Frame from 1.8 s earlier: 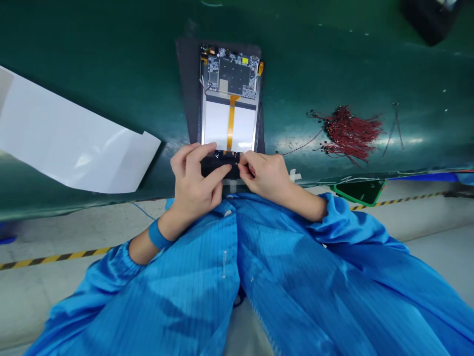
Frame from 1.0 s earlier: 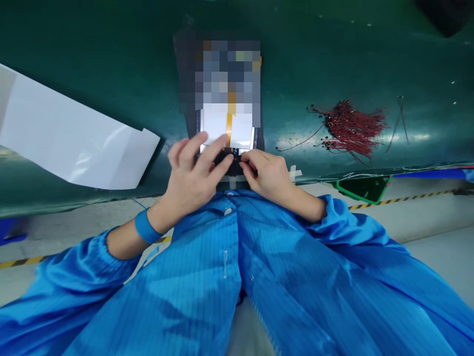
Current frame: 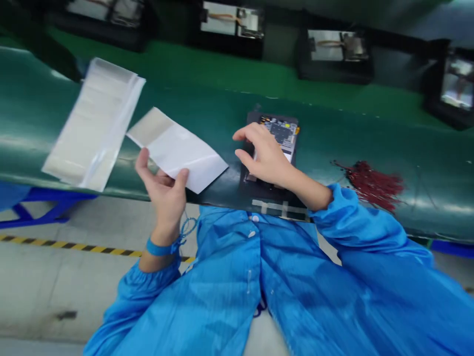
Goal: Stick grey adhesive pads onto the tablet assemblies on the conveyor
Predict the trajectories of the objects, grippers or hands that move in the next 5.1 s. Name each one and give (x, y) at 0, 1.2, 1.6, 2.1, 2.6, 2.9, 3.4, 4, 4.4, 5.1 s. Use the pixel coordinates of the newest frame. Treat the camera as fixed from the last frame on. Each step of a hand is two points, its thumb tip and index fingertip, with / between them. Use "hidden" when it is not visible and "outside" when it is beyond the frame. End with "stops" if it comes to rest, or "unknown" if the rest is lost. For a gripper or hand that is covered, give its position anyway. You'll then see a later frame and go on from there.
white adhesive pad backing sheet: (178, 150) (174, 169) (191, 180) (193, 184) (194, 187) (196, 189) (201, 190) (202, 194) (202, 195) (169, 175)
grey adhesive pad: hidden hidden hidden hidden hidden hidden hidden (197, 176) (195, 178) (215, 164)
right hand: (236, 153)/(234, 145) (199, 171)/(191, 149) (197, 162)/(204, 166) (211, 160)/(199, 154) (217, 161)/(200, 154) (220, 170)/(205, 167) (212, 161)/(208, 160) (206, 169)/(195, 167) (201, 173)/(195, 169) (210, 145)/(214, 152)

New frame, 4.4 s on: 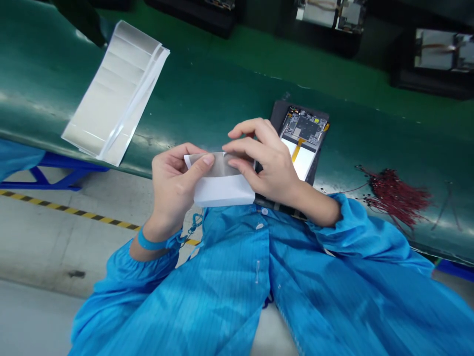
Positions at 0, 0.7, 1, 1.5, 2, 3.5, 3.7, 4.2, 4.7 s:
open tablet assembly on black foam: (301, 144) (301, 144) (301, 144) (301, 144) (301, 144) (301, 144) (301, 144) (301, 144) (336, 140)
white adhesive pad backing sheet: (221, 183) (191, 156) stops
grey adhesive pad: (223, 164) (249, 152) (261, 165) (328, 151) (279, 176) (277, 176) (278, 175) (277, 177) (281, 171)
grey adhesive pad: hidden hidden (253, 159) (274, 189) (272, 195) hidden hidden hidden (268, 159)
left hand: (219, 155)/(210, 163) (204, 125)/(168, 88) (269, 168)/(257, 170) (270, 182)/(271, 182) (261, 189)/(272, 191) (263, 184)/(273, 188) (262, 180)/(277, 179) (260, 184)/(273, 185) (264, 152)/(261, 159)
right hand: (230, 160)/(223, 155) (250, 131)/(250, 140) (261, 151)/(260, 144) (337, 152)/(333, 164) (282, 175)/(285, 182) (288, 181)/(283, 180) (289, 187)/(282, 181) (291, 191)/(281, 180) (295, 162)/(311, 155)

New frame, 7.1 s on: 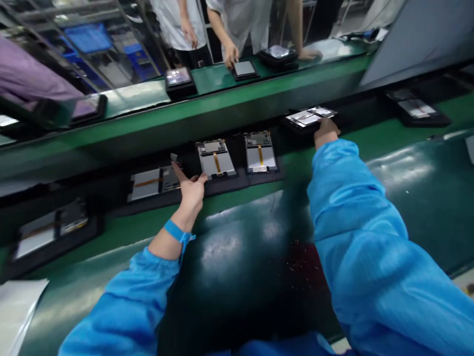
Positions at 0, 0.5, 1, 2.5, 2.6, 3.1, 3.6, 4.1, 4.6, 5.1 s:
grey adhesive pad: (175, 158) (125, 292) (64, 332) (206, 330) (207, 328) (207, 325) hidden hidden hidden (210, 304)
open tablet assembly on black foam: (216, 160) (203, 259) (149, 302) stops
open tablet assembly on black foam: hidden (262, 217) (218, 256) (200, 269) stops
thin red and black wire: hidden hidden hidden hidden hidden hidden hidden (280, 284) (262, 291) (255, 328)
left hand: (208, 173)/(172, 160) (177, 315)/(129, 301) outside/(67, 345) outside/(208, 335) (196, 355)/(209, 330) (198, 352)/(210, 328) (219, 351)/(217, 318) (217, 341)/(226, 324) (219, 331)/(230, 304) outside

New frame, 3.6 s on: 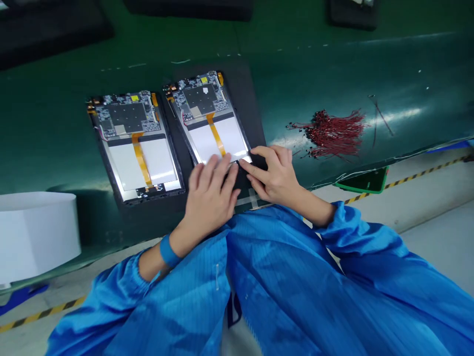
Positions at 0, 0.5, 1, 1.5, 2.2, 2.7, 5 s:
grey adhesive pad: hidden hidden hidden (222, 156) (222, 156) (222, 156) (338, 31)
open tablet assembly on black foam: (207, 121) (207, 121) (207, 121) (207, 121) (207, 121) (207, 121) outside
thin red and black wire: hidden (290, 150) (269, 158) (274, 165) (237, 154) (236, 153) hidden
left hand: (229, 192)/(231, 166) (225, 189)/(244, 165) (232, 176)/(246, 153) (272, 187)/(266, 192) (219, 179)/(215, 164) (224, 179)/(227, 168) unknown
right hand: (252, 177)/(240, 164) (299, 153)/(291, 149) (275, 168)/(272, 172) (281, 171)/(282, 174) (245, 155)/(243, 161) (244, 150)/(243, 157) outside

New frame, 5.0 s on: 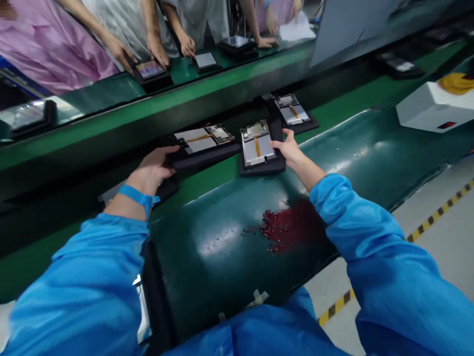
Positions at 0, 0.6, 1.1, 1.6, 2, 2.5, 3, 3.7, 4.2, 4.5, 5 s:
grey adhesive pad: (256, 161) (267, 139) (277, 121) stops
open tablet assembly on black foam: (257, 144) (209, 151) (196, 189) stops
open tablet assembly on black foam: hidden (148, 194) (205, 245) (201, 247) stops
grey adhesive pad: hidden hidden hidden hidden hidden hidden outside outside outside (202, 295) (205, 293)
grey adhesive pad: hidden hidden hidden hidden hidden hidden hidden hidden outside (180, 353) (208, 326)
right hand: (264, 140)/(273, 131) (208, 148)/(209, 148) (206, 222)/(210, 207) outside outside outside outside outside outside (197, 293)/(211, 291) (209, 290)/(214, 290)

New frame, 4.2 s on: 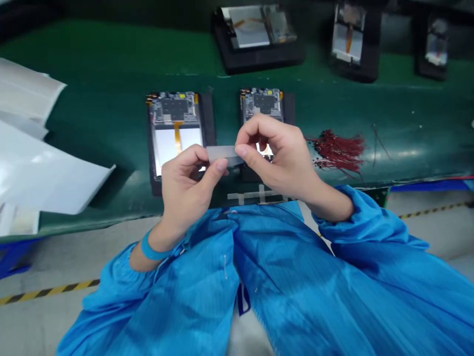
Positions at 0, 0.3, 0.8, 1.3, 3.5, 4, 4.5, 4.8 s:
grey adhesive pad: (225, 152) (270, 147) (256, 157) (255, 156) (265, 155) stops
grey adhesive pad: (225, 160) (248, 173) (266, 172) (270, 163) hidden hidden (234, 106) (266, 114)
left hand: (232, 160)/(221, 168) (239, 179)/(242, 177) (244, 184)/(261, 171) (250, 184)/(265, 162) unknown
right hand: (226, 145)/(238, 155) (274, 140)/(281, 147) (264, 156)/(265, 158) (266, 161)/(266, 160) (434, 90)/(425, 82) (363, 126)/(360, 125) (321, 129)/(320, 131) (324, 130)/(319, 131)

